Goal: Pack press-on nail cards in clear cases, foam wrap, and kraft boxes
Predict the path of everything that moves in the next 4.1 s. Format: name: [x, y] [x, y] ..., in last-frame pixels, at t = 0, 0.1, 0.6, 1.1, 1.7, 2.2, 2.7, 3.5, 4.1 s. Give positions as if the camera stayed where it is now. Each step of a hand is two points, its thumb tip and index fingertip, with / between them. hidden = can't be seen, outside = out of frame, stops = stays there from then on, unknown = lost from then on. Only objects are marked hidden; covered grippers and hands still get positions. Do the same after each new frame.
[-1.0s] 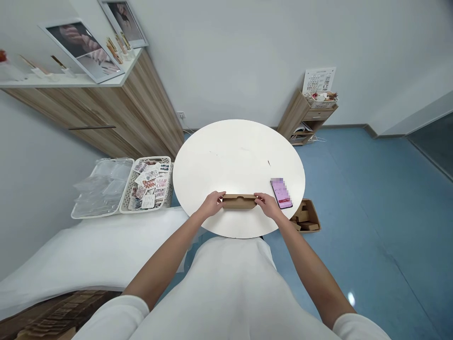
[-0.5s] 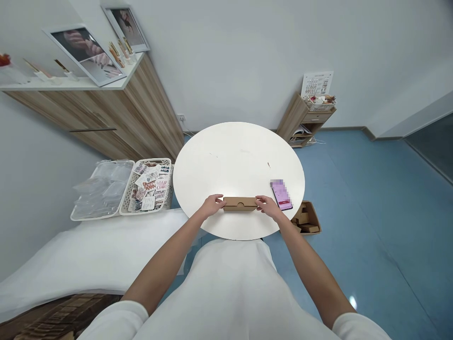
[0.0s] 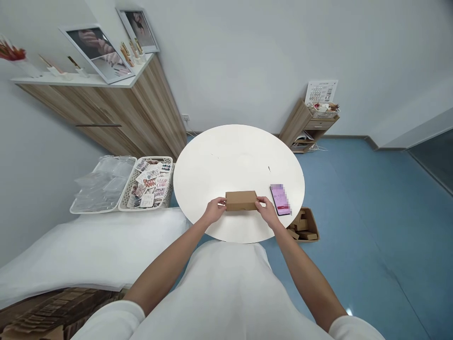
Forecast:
brown kraft box: [241, 200] [242, 202] [239, 213] [243, 219] [239, 213] [286, 217] [320, 224] [307, 228] [307, 228]
left hand: [226, 207]/[228, 202] [229, 209]/[229, 205] [234, 217]/[228, 209] [232, 215]/[227, 208] [235, 215]/[231, 208] [307, 219]/[300, 204] [344, 231]/[339, 217] [228, 244]/[225, 235] [198, 243]/[196, 237]
right hand: [257, 203]/[256, 199] [258, 204]/[258, 202] [254, 216]/[257, 207] [256, 217]/[258, 208] [257, 217]/[259, 208] [327, 228]/[328, 223] [356, 241]/[362, 236] [248, 228]/[247, 220] [213, 226]/[208, 221]

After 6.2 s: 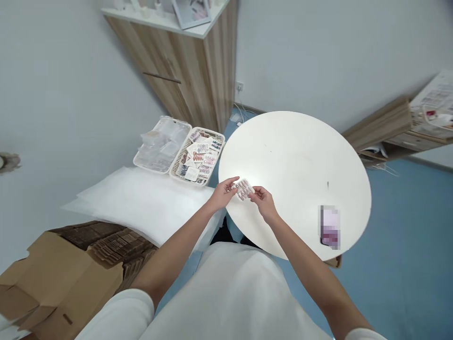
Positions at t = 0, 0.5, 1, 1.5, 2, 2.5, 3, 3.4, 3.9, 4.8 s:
press-on nail card: [244, 189] [296, 230] [295, 226] [289, 218] [287, 220] [284, 218] [253, 194] [237, 181] [235, 178] [235, 175]
left hand: [238, 189]/[239, 177] [290, 225]/[284, 214] [287, 225]/[283, 223] [279, 216]/[276, 206] [280, 228]/[281, 207] [277, 227]/[277, 207] [245, 203]/[247, 185] [231, 187]/[234, 174] [229, 186]/[230, 173] [229, 196]/[226, 182]
right hand: [249, 194]/[250, 191] [308, 232]/[304, 229] [307, 230]/[304, 226] [300, 222]/[297, 219] [297, 226]/[296, 211] [289, 230]/[289, 208] [258, 205]/[259, 188] [241, 189]/[243, 175] [239, 188]/[244, 175] [239, 200]/[246, 184]

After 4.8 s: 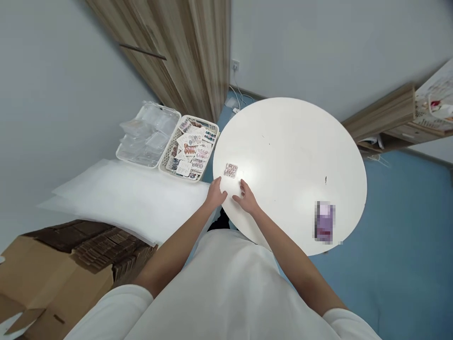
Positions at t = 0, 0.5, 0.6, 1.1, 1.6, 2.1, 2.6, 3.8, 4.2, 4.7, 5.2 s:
clear plastic hinged case: hidden hidden hidden hidden hidden [153, 141] [155, 142] [258, 233] [291, 247] [292, 237] [302, 231]
left hand: [225, 192]/[222, 177] [234, 225]/[230, 213] [231, 228]/[226, 216] [191, 223]/[186, 212] [144, 177]/[138, 166] [156, 152]/[153, 142] [150, 146]/[150, 144] [252, 229]/[248, 219] [288, 239]/[282, 234] [287, 235]/[280, 224] [297, 240]/[298, 232]
right hand: [234, 196]/[242, 179] [247, 224]/[244, 210] [244, 226]/[240, 215] [211, 216]/[207, 209] [161, 179]/[159, 168] [164, 151]/[166, 138] [159, 150]/[165, 139] [271, 233]/[268, 222] [306, 248]/[300, 237] [308, 242]/[304, 229] [308, 235]/[307, 228]

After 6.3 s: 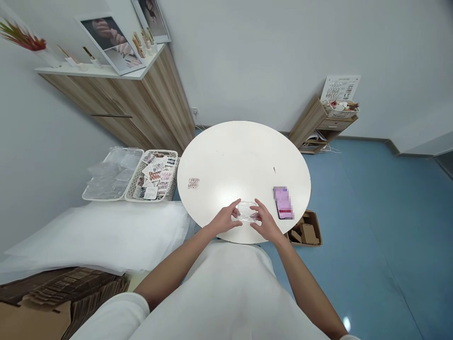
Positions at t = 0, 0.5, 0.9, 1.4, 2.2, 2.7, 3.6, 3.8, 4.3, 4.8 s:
clear plastic hinged case: [246, 211] [240, 214] [241, 211] [238, 213] [238, 213] [238, 206] [239, 202] stops
left hand: [243, 224]/[241, 200] [235, 227]/[236, 203] [235, 221]/[235, 204] [236, 221]/[233, 207] [234, 221]/[233, 210] [230, 214]/[230, 211] [233, 220]/[231, 210] [233, 221]/[230, 210] [231, 226]/[227, 215] [226, 227]/[221, 218]
right hand: [252, 224]/[250, 209] [246, 228]/[244, 212] [243, 224]/[244, 210] [238, 225]/[241, 215] [245, 207]/[245, 208] [242, 204]/[241, 200] [242, 222]/[248, 210] [242, 223]/[248, 211] [245, 230]/[247, 215] [241, 235]/[237, 222]

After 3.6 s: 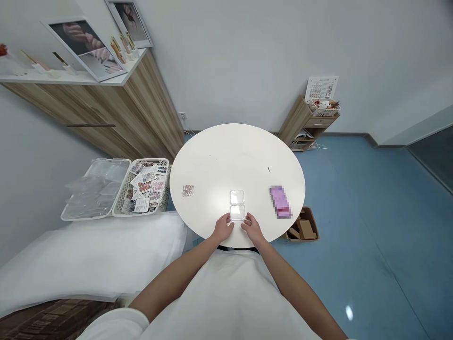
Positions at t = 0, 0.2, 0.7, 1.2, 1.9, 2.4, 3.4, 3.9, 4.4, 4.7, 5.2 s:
press-on nail card: [188, 191] [188, 191] [188, 191] [188, 191] [188, 191] [189, 191] [206, 203] [238, 221] [239, 212] stops
left hand: [233, 225]/[230, 215] [233, 226]/[229, 216] [232, 232]/[226, 221] [227, 234]/[221, 225] [188, 229]/[187, 221] [183, 200]/[180, 184] [201, 213]/[201, 196] [233, 230]/[233, 213] [234, 222]/[234, 207] [233, 223]/[234, 207] [233, 217]/[233, 216]
right hand: [242, 226]/[247, 214] [243, 228]/[247, 215] [246, 234]/[246, 219] [242, 240]/[237, 227] [203, 217]/[202, 211] [196, 199]/[197, 186] [212, 212]/[211, 195] [243, 228]/[241, 212] [244, 221]/[242, 206] [244, 221]/[242, 206] [247, 218]/[244, 209]

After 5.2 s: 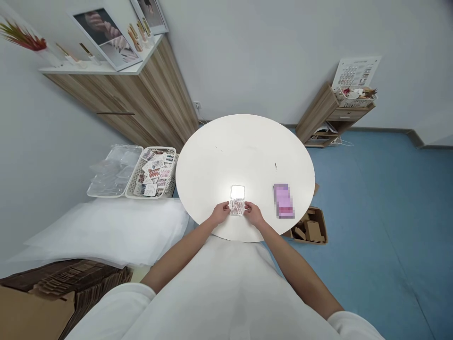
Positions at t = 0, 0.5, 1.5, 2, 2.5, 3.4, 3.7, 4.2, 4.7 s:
press-on nail card: [237, 207] [240, 208] [244, 213] [244, 212] [243, 208] [222, 208] [203, 198] [187, 181] [188, 181]
clear plastic hinged case: [237, 200] [240, 201] [245, 206] [244, 210] [243, 207] [223, 207] [205, 198] [190, 182] [190, 181]
left hand: [231, 210]/[232, 210] [234, 208]/[234, 205] [237, 212]/[237, 208] [236, 210]/[237, 207] [239, 214]/[235, 204] [218, 213]/[216, 204] [199, 203]/[198, 195] [186, 190]/[183, 181] [188, 193]/[181, 183]
right hand: [246, 213]/[244, 203] [249, 208]/[249, 202] [254, 204]/[253, 203] [256, 206]/[254, 203] [251, 214]/[254, 208] [227, 218]/[226, 207] [208, 206]/[207, 196] [193, 188]/[192, 180] [194, 192]/[196, 182]

